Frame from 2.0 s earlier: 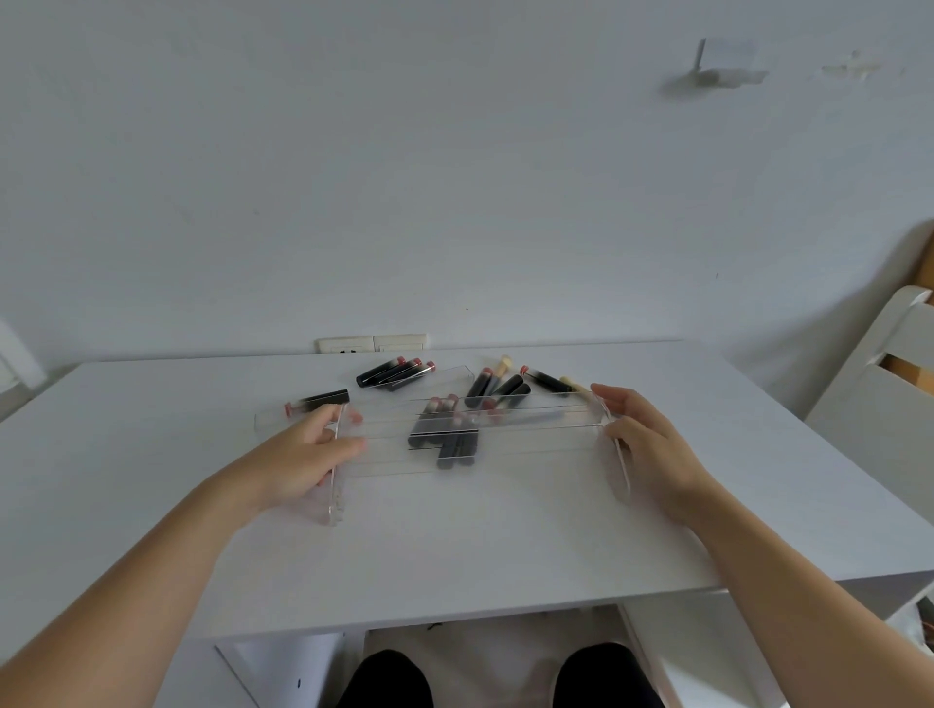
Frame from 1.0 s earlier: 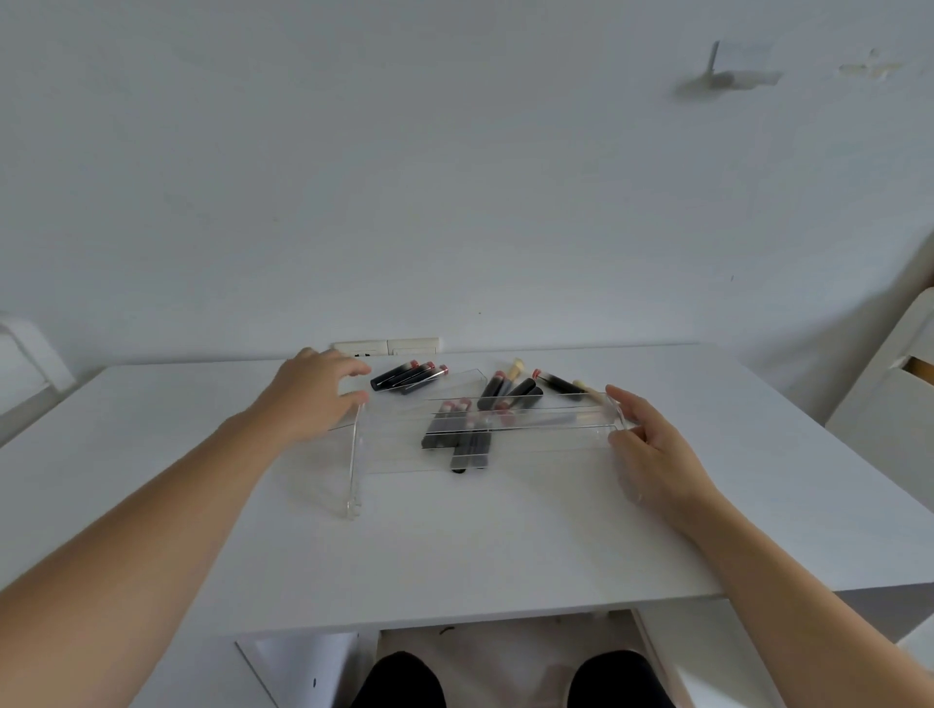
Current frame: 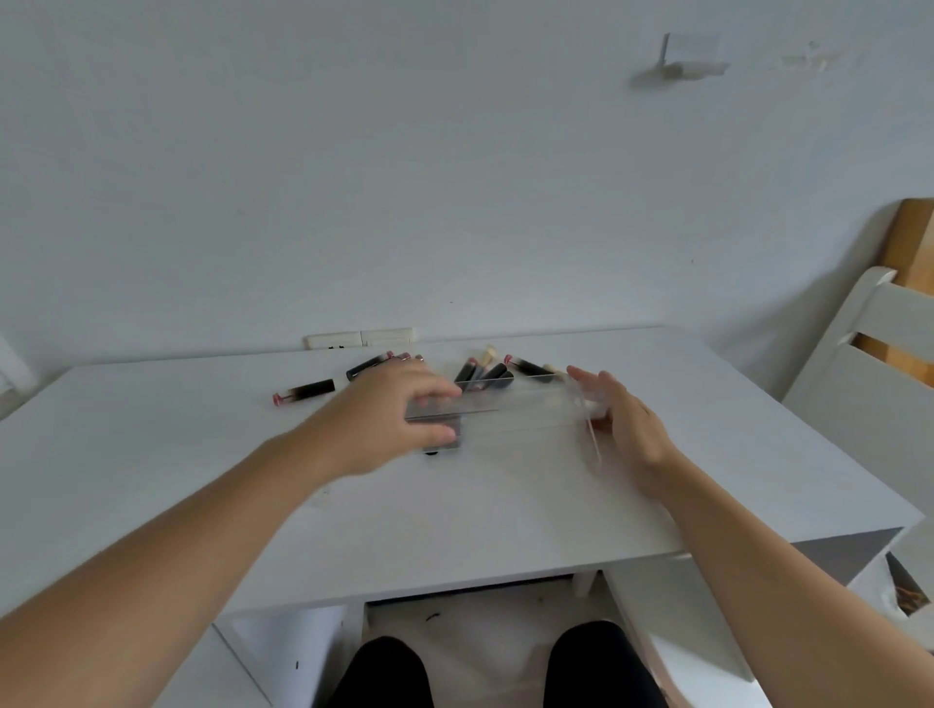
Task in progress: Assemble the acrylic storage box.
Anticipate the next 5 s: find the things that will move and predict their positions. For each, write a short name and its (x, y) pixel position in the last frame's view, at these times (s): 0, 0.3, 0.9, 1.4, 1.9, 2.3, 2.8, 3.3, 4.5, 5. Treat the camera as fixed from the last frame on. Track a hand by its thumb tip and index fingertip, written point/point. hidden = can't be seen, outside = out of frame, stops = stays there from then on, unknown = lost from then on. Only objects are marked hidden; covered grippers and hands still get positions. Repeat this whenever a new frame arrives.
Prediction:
clear acrylic tiered storage box: (467, 423) (468, 423) (459, 422) (452, 425) (452, 431) (456, 437) stops
clear acrylic shelf panel: (445, 406) (457, 439) (456, 449) (452, 456) (450, 465) (454, 472) (451, 474) (453, 475) stops
left hand: (452, 431)/(459, 393) (457, 464)/(463, 420) (438, 483)/(441, 444) (336, 432)/(326, 392) (333, 462)/(339, 426) (333, 460)/(333, 422) (336, 461)/(331, 423) (335, 465)/(328, 424) (350, 472)/(335, 411) (339, 471)/(338, 413)
right hand: (598, 371)/(561, 371) (593, 370)/(562, 364) (554, 418)/(564, 365) (552, 421)/(566, 365) (576, 453)/(568, 374) (585, 450)/(572, 380) (580, 433)/(570, 376) (581, 425)/(573, 374) (582, 434)/(567, 376) (583, 422)/(570, 379)

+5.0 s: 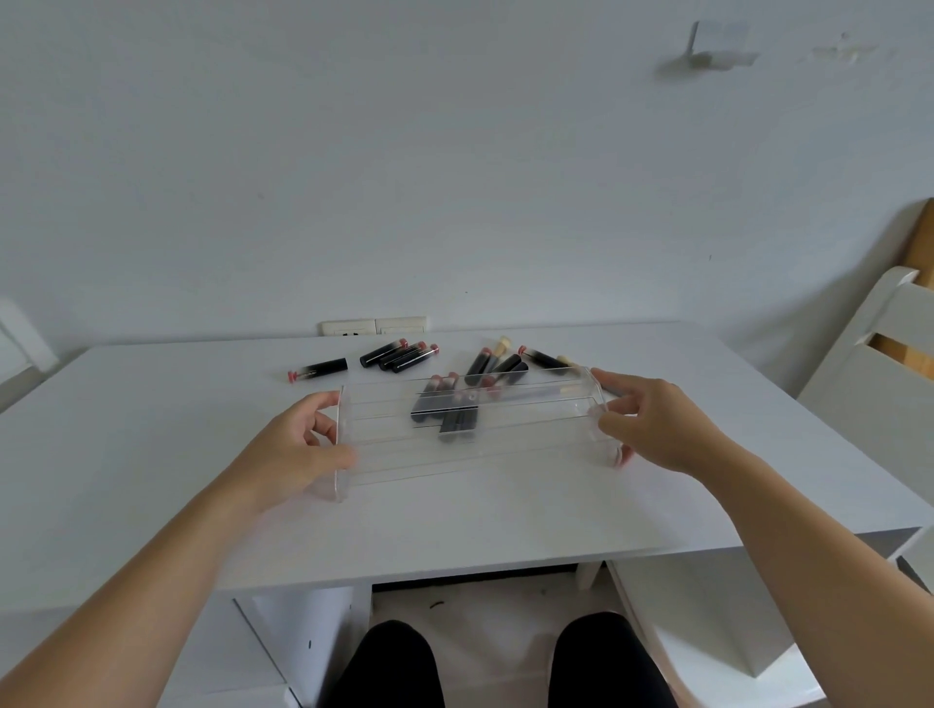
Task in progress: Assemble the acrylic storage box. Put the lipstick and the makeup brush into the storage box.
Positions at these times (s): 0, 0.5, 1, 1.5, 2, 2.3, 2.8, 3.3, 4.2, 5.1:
black lipstick with pink end: (318, 369) (318, 369) (318, 369) (318, 369) (318, 369) (318, 369) (318, 369) (318, 369) (318, 369) (380, 327)
left hand: (357, 454)/(355, 398) (357, 457)/(360, 401) (367, 471)/(358, 396) (364, 473)/(352, 394) (362, 469)/(358, 399) (365, 469)/(354, 398) (365, 470)/(362, 401) (355, 470)/(362, 405) (353, 392)/(344, 383) (388, 332)/(376, 334)
right hand: (599, 413)/(587, 371) (600, 413)/(590, 370) (603, 418)/(592, 369) (601, 422)/(592, 373) (603, 426)/(594, 371) (596, 425)/(594, 376) (610, 431)/(591, 394) (612, 439)/(588, 395) (612, 405)/(611, 369) (517, 381)/(496, 339)

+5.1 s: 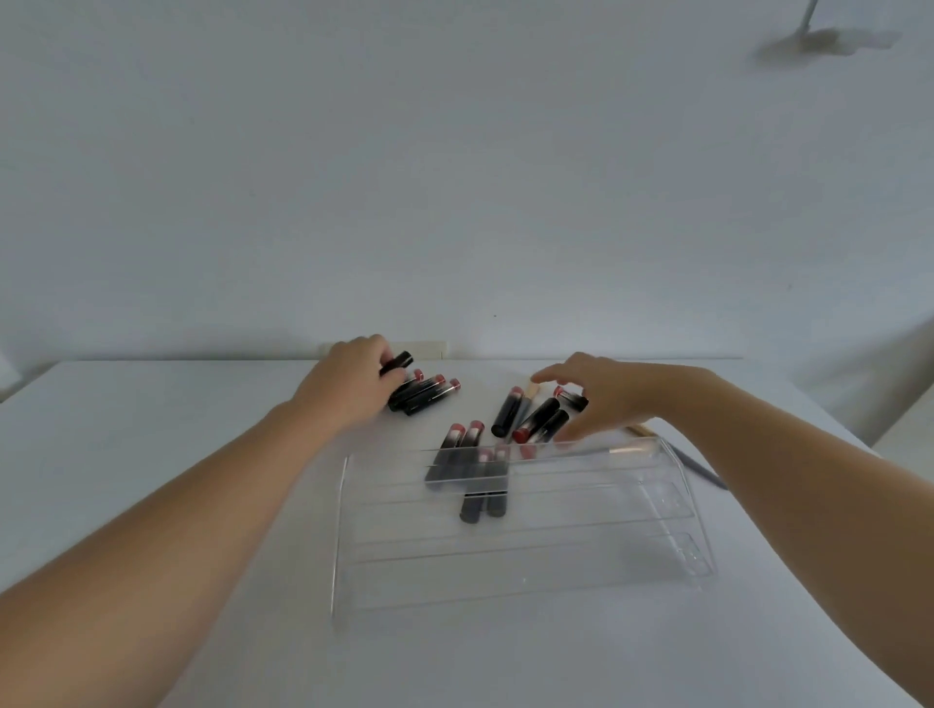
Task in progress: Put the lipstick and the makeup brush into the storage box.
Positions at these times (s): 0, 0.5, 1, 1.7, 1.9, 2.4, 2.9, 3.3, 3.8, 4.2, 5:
black lipstick with pink end: (391, 365) (422, 382) (436, 384) (422, 361) (434, 327) hidden hidden hidden hidden hidden hidden
bunch of black lipsticks: (422, 394) (433, 398) (439, 392) (421, 371) (435, 339) (482, 431) (479, 452) (483, 453) (503, 454) (499, 446) (509, 462)
bunch of black lipsticks: (546, 418) (536, 418) (531, 411) (534, 408) (536, 399) (583, 390) (561, 487) (546, 527) (545, 526) (551, 524) (567, 526)
left hand: (400, 366)/(386, 367) (438, 388)/(415, 383) (442, 406)/(434, 379) (425, 384)/(420, 379) (448, 354)/(432, 352) (496, 452)/(490, 445) (499, 466)/(509, 458) (496, 464)/(515, 439) (523, 473)/(519, 428) (508, 451)/(522, 426) (526, 476)/(526, 435)
right hand: (556, 439)/(530, 378) (532, 441)/(524, 422) (537, 436)/(527, 408) (529, 413)/(498, 394) (528, 408)/(498, 388) (575, 407)/(524, 367) (554, 489)/(520, 449) (530, 517)/(509, 464) (525, 520)/(551, 486) (535, 519)/(552, 486) (569, 488)/(575, 472)

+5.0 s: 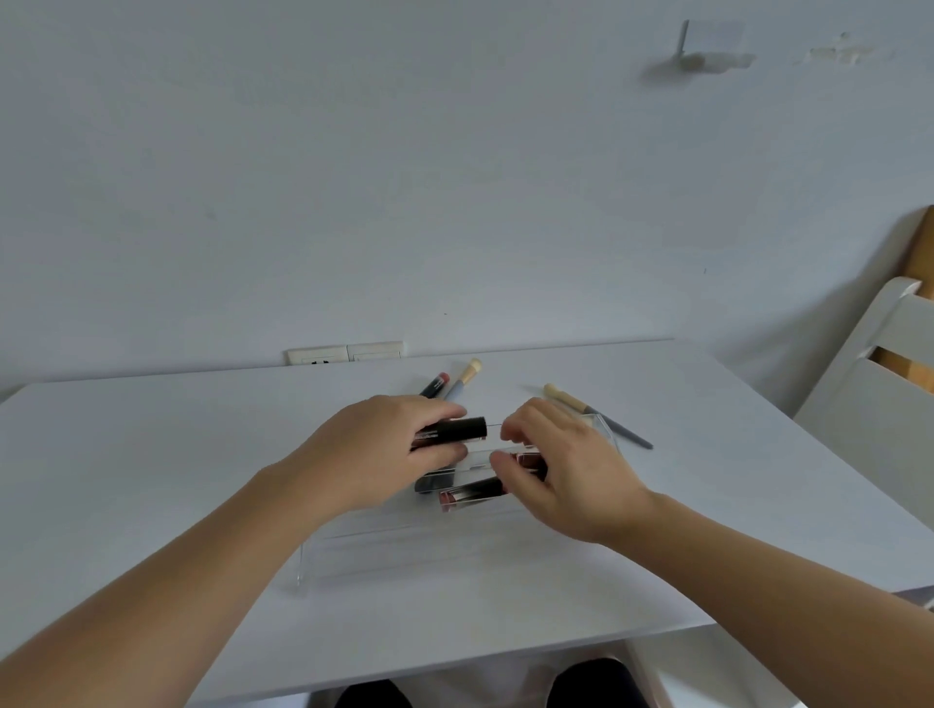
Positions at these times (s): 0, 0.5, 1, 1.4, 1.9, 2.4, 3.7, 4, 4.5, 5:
bunch of black lipsticks: (450, 434) (486, 440) (447, 445) (394, 459) stops
bunch of black lipsticks: (499, 482) (516, 481) stops
bunch of black lipsticks: (404, 433) (404, 433) (404, 433) (404, 433) (404, 433) (404, 432) (401, 410) (410, 402) (452, 374) (445, 369)
pair of black lipsticks: (438, 468) (438, 468) (438, 468) (438, 468) (438, 468) (437, 441) (472, 436) (460, 424) (549, 429) (542, 429)
gray-handled makeup brush: (508, 407) (508, 407) (508, 407) (508, 407) (508, 407) (508, 407) (508, 407) (508, 407) (525, 403) (540, 399)
black lipstick with pink end: hidden (368, 444) (351, 451) (336, 457) stops
left hand: (464, 444)/(466, 411) (527, 453)/(496, 432) (475, 460)/(458, 419) (399, 371)/(393, 380) (430, 413)/(428, 371) (425, 419)/(407, 393) (411, 435)/(381, 419) (401, 418)/(384, 415) (442, 385)/(430, 384) (435, 403)/(419, 391)
right hand: (498, 448)/(506, 437) (529, 431)/(512, 432) (531, 428)/(527, 426) (497, 391)/(490, 394) (459, 436)/(407, 438) (446, 424)/(387, 441) (475, 429)/(472, 423) (484, 408)/(478, 420) (569, 410)/(562, 426) (581, 405)/(564, 419)

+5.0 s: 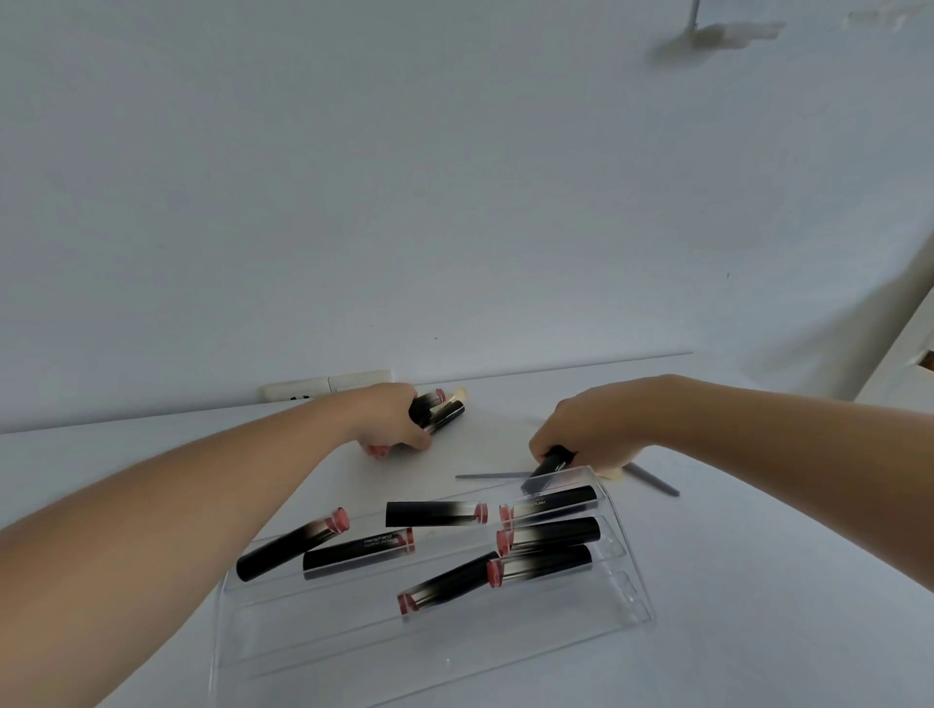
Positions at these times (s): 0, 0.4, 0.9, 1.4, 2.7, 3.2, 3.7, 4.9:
bunch of black lipsticks: (432, 412) (429, 413) (298, 541) (367, 676) (355, 656) (347, 648) (348, 652) (345, 557)
pair of black lipsticks: (549, 469) (542, 418) (543, 524) (502, 492) (431, 573) (409, 584) (385, 543) (409, 469)
gray-handled makeup brush: (432, 415) (423, 417) (321, 503) (375, 658) (390, 692) stops
gray-handled makeup brush: (537, 473) (533, 421) (495, 528) (471, 506) (404, 565) (401, 565) (372, 569) (409, 481)
black lipstick with pink end: (293, 545) (293, 545) (293, 545) (293, 545) (293, 545) (293, 545) (293, 545) (311, 518)
left hand: (426, 442)/(409, 428) (416, 445)/(396, 435) (319, 575)/(305, 554) (370, 671)/(354, 655) (357, 657)/(339, 597) (379, 662)/(330, 603) (386, 661)/(318, 539) (336, 533)/(345, 490)
right hand: (592, 444)/(573, 462) (547, 423)/(568, 424) (542, 538)/(564, 535) (504, 509)/(523, 507) (425, 582)/(402, 534) (403, 602)/(405, 538) (397, 583)/(396, 518) (598, 460)/(578, 429)

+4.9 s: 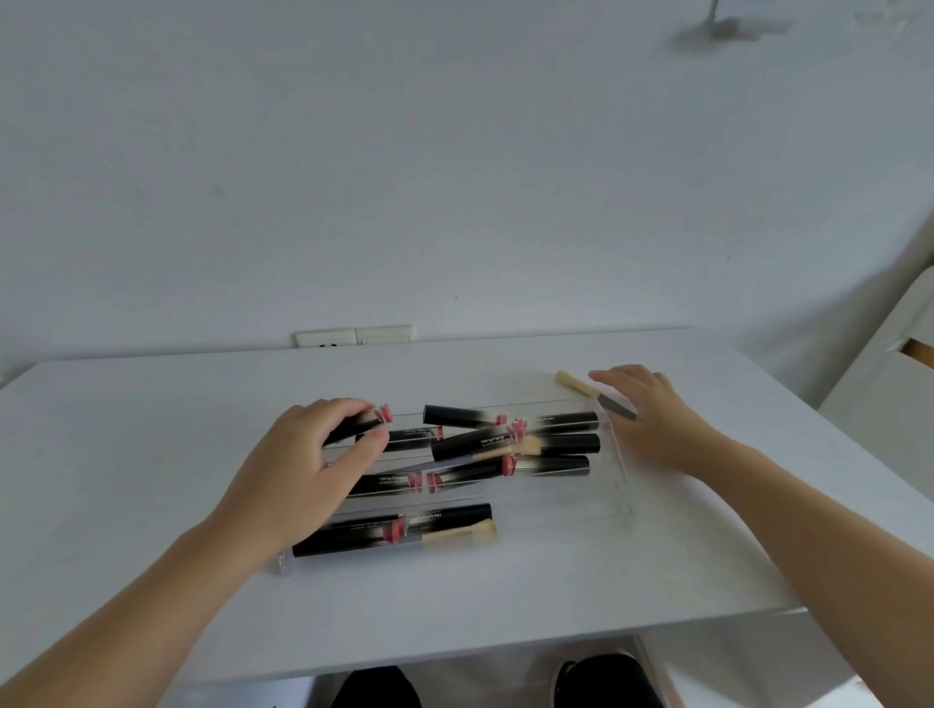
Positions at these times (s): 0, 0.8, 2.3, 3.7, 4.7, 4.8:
clear acrylic tiered storage box: (455, 482) (418, 488) (429, 420) (422, 422) stops
clear acrylic shelf panel: (458, 526) (418, 539) (432, 455) stops
gray-handled makeup brush: (604, 400) (518, 409) (471, 358) hidden (471, 378) (471, 378)
black lipstick with pink end: (355, 425) (316, 429) (342, 379) (327, 359) (318, 367) (317, 368)
black lipstick with pink end: (401, 439) (401, 439) (401, 439) (401, 439) (335, 333) (345, 339)
left hand: (378, 434)/(380, 409) (330, 438)/(349, 417) (324, 364)/(345, 367) (335, 346)/(349, 312) (326, 370)/(318, 343) (319, 373)/(319, 347)
right hand: (600, 402)/(582, 380) (517, 426)/(511, 425) (467, 357)/(452, 353) (374, 379)/(358, 380) (382, 338)/(355, 329) (387, 343)/(375, 344)

